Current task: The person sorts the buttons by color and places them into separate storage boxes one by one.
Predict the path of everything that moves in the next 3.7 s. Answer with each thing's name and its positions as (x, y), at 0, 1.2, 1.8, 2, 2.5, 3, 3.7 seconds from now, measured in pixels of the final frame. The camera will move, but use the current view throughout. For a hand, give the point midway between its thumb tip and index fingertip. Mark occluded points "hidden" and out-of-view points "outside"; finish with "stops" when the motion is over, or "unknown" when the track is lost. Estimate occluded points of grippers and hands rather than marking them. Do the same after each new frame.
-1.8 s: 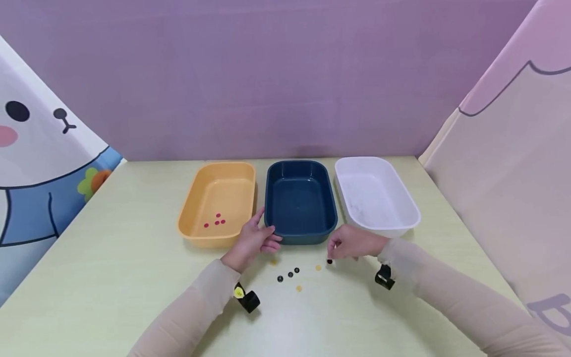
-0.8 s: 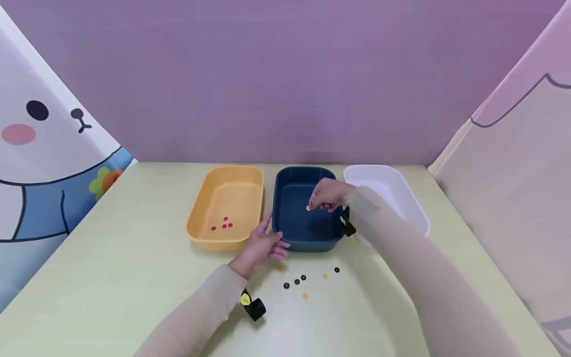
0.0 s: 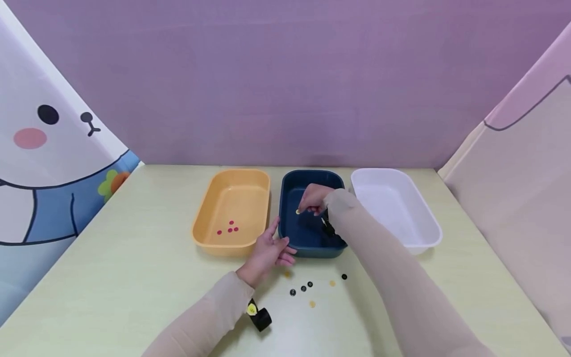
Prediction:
yellow button: (298, 211) (301, 225) stops
yellow button: (333, 283) (333, 283) (332, 284) (331, 283) (332, 263) (333, 244) hidden
right hand: (299, 213) (331, 280) (331, 288) (330, 288) (332, 288) (333, 247) unknown

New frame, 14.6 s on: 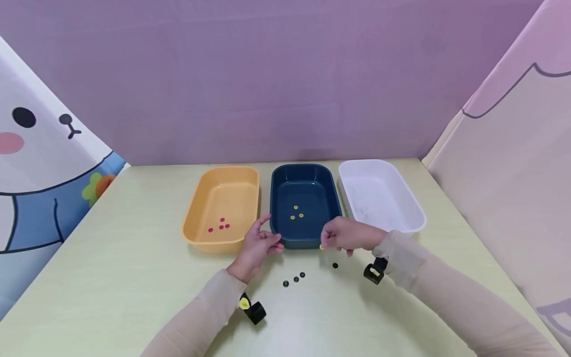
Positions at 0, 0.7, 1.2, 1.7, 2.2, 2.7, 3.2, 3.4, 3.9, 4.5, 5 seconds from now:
yellow button: (322, 247) (312, 216) (303, 199) (299, 192) (300, 197) (303, 205) stops
right hand: (323, 248) (312, 216) (303, 200) (300, 192) (300, 198) (305, 204) (305, 207) (308, 205) (302, 204) (321, 248) (340, 271)

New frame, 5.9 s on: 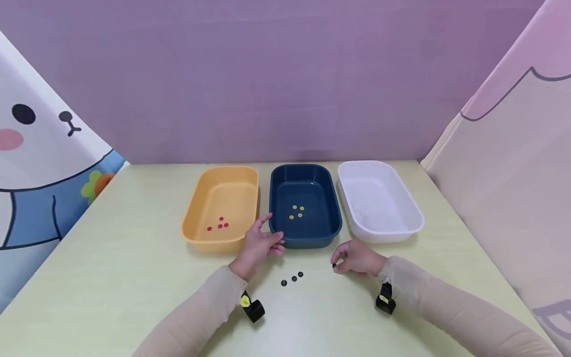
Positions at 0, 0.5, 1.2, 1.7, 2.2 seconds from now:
black button: (335, 265) (347, 254) (367, 239) (374, 213) hidden
right hand: (332, 269) (343, 273) (368, 239) (374, 215) unknown

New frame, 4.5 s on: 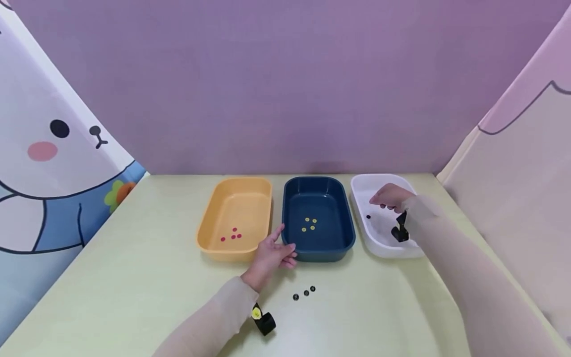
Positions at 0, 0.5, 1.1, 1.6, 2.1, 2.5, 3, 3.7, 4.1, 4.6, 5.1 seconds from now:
black button: (312, 289) (312, 289) (312, 289) (312, 289) (313, 288) (314, 289) (334, 294) (380, 287) (393, 270) (400, 213) (387, 195)
right hand: (371, 206) (345, 225) (317, 286) (311, 289) (314, 290) (316, 290) (335, 298) (380, 290) (393, 273) (401, 219) (387, 199)

